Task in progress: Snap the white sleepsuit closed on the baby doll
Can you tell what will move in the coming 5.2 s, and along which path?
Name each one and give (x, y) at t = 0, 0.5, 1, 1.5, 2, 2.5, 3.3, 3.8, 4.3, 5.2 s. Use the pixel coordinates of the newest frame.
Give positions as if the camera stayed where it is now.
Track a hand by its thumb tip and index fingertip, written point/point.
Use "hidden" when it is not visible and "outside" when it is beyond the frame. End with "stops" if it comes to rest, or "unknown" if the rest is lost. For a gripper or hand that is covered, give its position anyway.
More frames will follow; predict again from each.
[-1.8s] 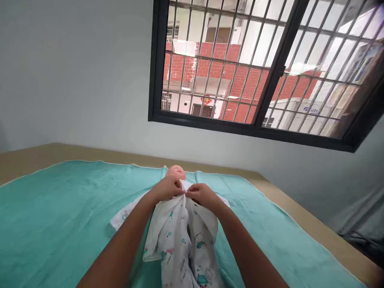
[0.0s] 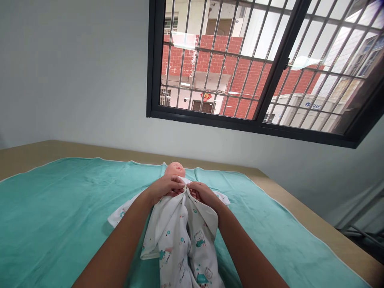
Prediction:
right hand: (187, 185)/(192, 190) (187, 185)/(192, 190) (187, 185)/(191, 189) (187, 185)/(192, 190) (188, 185)/(191, 190) (187, 185)/(190, 190) (187, 186)/(190, 189) (188, 184)/(188, 189) (187, 189)/(188, 189) (187, 194)/(186, 189)

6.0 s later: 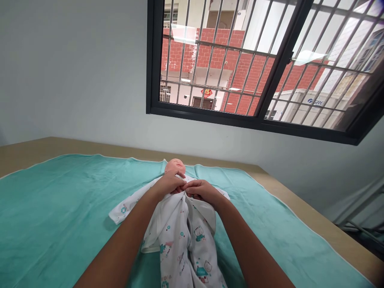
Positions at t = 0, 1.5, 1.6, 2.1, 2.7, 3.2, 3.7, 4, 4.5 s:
left hand: (187, 185)/(186, 179) (186, 183)/(184, 184) (189, 183)/(185, 185) (183, 189)/(177, 190) (184, 187)/(180, 189) (184, 186)/(180, 187) (186, 184)/(185, 182) stops
right hand: (187, 191)/(184, 190) (186, 188)/(188, 190) (186, 187)/(189, 190) (188, 183)/(193, 189) (184, 190)/(189, 192) (189, 183)/(193, 188) (188, 183)/(191, 189) (188, 181)/(191, 190) (187, 188)/(187, 186)

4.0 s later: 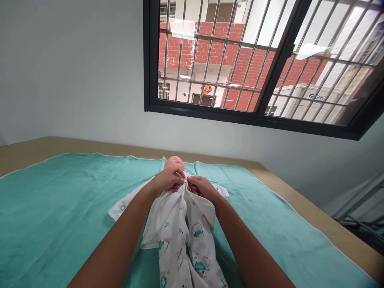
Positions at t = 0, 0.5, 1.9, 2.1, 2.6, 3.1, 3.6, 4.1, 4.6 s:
right hand: (187, 178)/(189, 187) (186, 185)/(186, 183) unknown

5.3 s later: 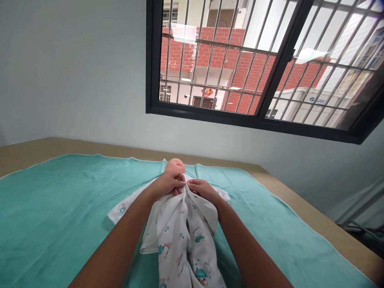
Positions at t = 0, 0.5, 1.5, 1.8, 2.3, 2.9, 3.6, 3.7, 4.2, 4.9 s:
white printed sleepsuit: (182, 220) (182, 220) (182, 220) (182, 221) (181, 213) (187, 215) (185, 213) (184, 212) (185, 218) (183, 220)
left hand: (187, 184)/(183, 186) (188, 184)/(184, 186) (188, 186)/(184, 190) (188, 187)/(182, 185) (180, 200)/(171, 203) (188, 222)/(181, 229) (186, 205)/(181, 212) (186, 204)/(182, 212) (184, 202)/(177, 214) (182, 203)/(179, 215)
right hand: (187, 186)/(187, 188) (186, 185)/(187, 187) (187, 186)/(191, 190) (185, 186)/(188, 189) (186, 215)/(195, 215) (193, 206)/(198, 208) (188, 205)/(190, 213) (187, 204)/(189, 212) (188, 202)/(191, 215) (185, 209)/(186, 209)

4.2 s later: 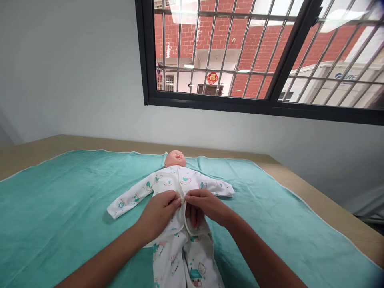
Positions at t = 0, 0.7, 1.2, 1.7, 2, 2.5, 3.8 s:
left hand: (181, 197)/(174, 209) (179, 198)/(176, 210) (179, 199)/(177, 209) (178, 196)/(174, 210) (179, 196)/(178, 206) (177, 199)/(180, 195) (147, 238)/(164, 226)
right hand: (185, 197)/(188, 210) (183, 203)/(184, 204) (182, 204)/(184, 205) (182, 200)/(185, 200) (184, 199)/(185, 199) (182, 200)/(185, 199) (215, 231)/(206, 225)

